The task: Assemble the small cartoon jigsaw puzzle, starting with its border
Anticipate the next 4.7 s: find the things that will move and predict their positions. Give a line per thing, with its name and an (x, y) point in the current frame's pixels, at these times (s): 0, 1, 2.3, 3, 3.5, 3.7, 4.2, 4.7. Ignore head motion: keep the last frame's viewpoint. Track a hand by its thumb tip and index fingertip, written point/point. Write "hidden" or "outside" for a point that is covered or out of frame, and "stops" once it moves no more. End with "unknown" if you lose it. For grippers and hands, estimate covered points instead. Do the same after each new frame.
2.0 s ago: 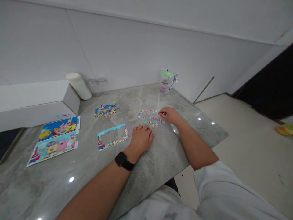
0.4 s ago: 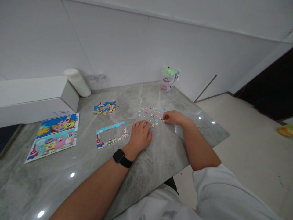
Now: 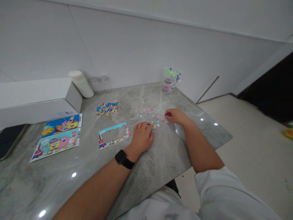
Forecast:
left hand: (152, 133)/(154, 127) (153, 134)/(154, 128) (148, 129)/(143, 121) (110, 116)/(110, 115) (104, 120)/(105, 118) (104, 120)/(105, 118) (104, 120)/(105, 117) (112, 126)/(113, 123)
right hand: (167, 118)/(165, 118) (161, 118)/(160, 118) (156, 112)/(154, 112) (153, 107)/(151, 106) (147, 109)/(144, 109) (148, 110)/(146, 110) (151, 106)/(148, 107) (157, 112)/(156, 111)

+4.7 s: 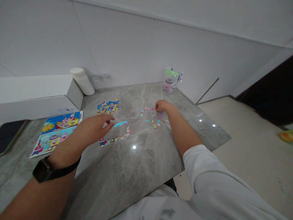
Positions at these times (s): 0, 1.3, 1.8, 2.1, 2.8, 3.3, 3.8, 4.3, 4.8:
small jigsaw piece: hidden (159, 104) (156, 104) (160, 102) (173, 106) (173, 111) (170, 115) (169, 113) hidden
left hand: (114, 123)/(114, 121) (113, 122)/(112, 119) (116, 124)/(115, 121) (122, 128)/(123, 126) (146, 148)/(148, 147) (146, 148)/(150, 144) (146, 148)/(150, 145) stops
right hand: (158, 111)/(156, 110) (159, 108)/(158, 107) (157, 106)/(156, 106) (159, 104)/(158, 104) (171, 108)/(168, 106) (175, 112)/(171, 110) (172, 114)/(170, 114) (170, 114)/(169, 113) (168, 112)/(166, 109)

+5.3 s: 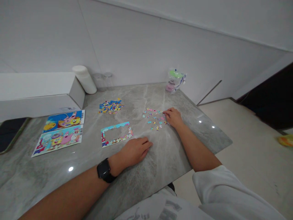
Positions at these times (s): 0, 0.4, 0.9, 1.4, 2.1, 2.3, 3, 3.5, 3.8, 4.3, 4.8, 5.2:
left hand: (148, 149)/(151, 147) (148, 149)/(150, 147) (147, 148)/(149, 148) (148, 148)/(149, 148) (152, 154)/(154, 152) (152, 154)/(156, 151) (164, 154)/(165, 152) (163, 152)/(166, 150) (163, 152)/(165, 148) (160, 147)/(159, 138) (161, 147)/(160, 138) (157, 142)/(156, 133)
right hand: (166, 114)/(163, 113) (167, 114)/(164, 112) (171, 114)/(167, 113) (162, 120)/(158, 120) (162, 127)/(157, 130) (161, 127)/(155, 129) (165, 120)/(160, 121) (165, 119)/(160, 118) (166, 118)/(161, 116) (165, 118)/(161, 116) (166, 118)/(162, 118) (167, 125)/(161, 127)

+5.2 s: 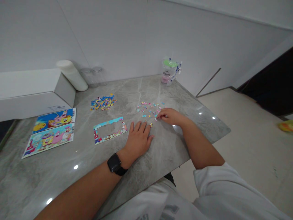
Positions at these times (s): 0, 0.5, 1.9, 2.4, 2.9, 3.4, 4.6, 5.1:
small jigsaw piece: (156, 119) (165, 114) (166, 117) (166, 117) (166, 117) (166, 117) hidden hidden
left hand: (152, 136)/(151, 126) (153, 137)/(152, 128) (153, 138)/(153, 128) (153, 137)/(153, 128) (153, 138)/(153, 129) (154, 138)/(153, 129) (157, 143)/(156, 132) (156, 142)/(156, 131)
right hand: (162, 118)/(156, 120) (169, 113)/(163, 114) (172, 115)/(167, 113) (172, 111)/(168, 109) (168, 110)/(162, 108) (169, 107)/(165, 103) (160, 106)/(153, 104) (155, 102)/(150, 103)

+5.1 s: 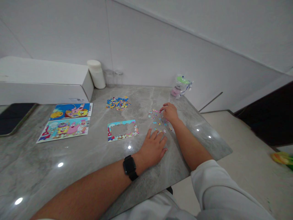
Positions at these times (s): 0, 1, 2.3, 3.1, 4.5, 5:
small jigsaw piece: hidden hidden hidden hidden (155, 116) (167, 113)
left hand: (167, 149)/(167, 139) (167, 150)/(167, 140) (169, 152)/(168, 142) (127, 106)/(121, 104) (118, 107)/(113, 104) (116, 107)/(111, 102)
right hand: (166, 111)/(160, 111) (160, 114)/(154, 110) (163, 114)/(157, 114) (164, 113)/(161, 114) (156, 117)/(155, 117) (167, 114)/(166, 115)

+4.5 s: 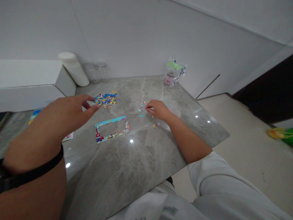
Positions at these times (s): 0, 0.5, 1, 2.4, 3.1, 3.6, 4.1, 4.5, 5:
small jigsaw piece: (146, 109) (159, 105) (159, 110) (166, 108) (166, 106) (163, 106) (162, 110) stops
left hand: (97, 106)/(93, 102) (94, 106)/(90, 100) (92, 106)/(88, 100) (97, 109)/(94, 102) (98, 109)/(95, 104) (103, 110)/(99, 106) (104, 111)/(100, 108) (103, 112)/(103, 106) (104, 112)/(103, 105)
right hand: (148, 110)/(146, 111) (160, 106)/(159, 106) (162, 110)/(159, 110) (167, 108)/(166, 108) (166, 106)/(167, 107) (163, 107)/(165, 109) (162, 110)/(162, 110) stops

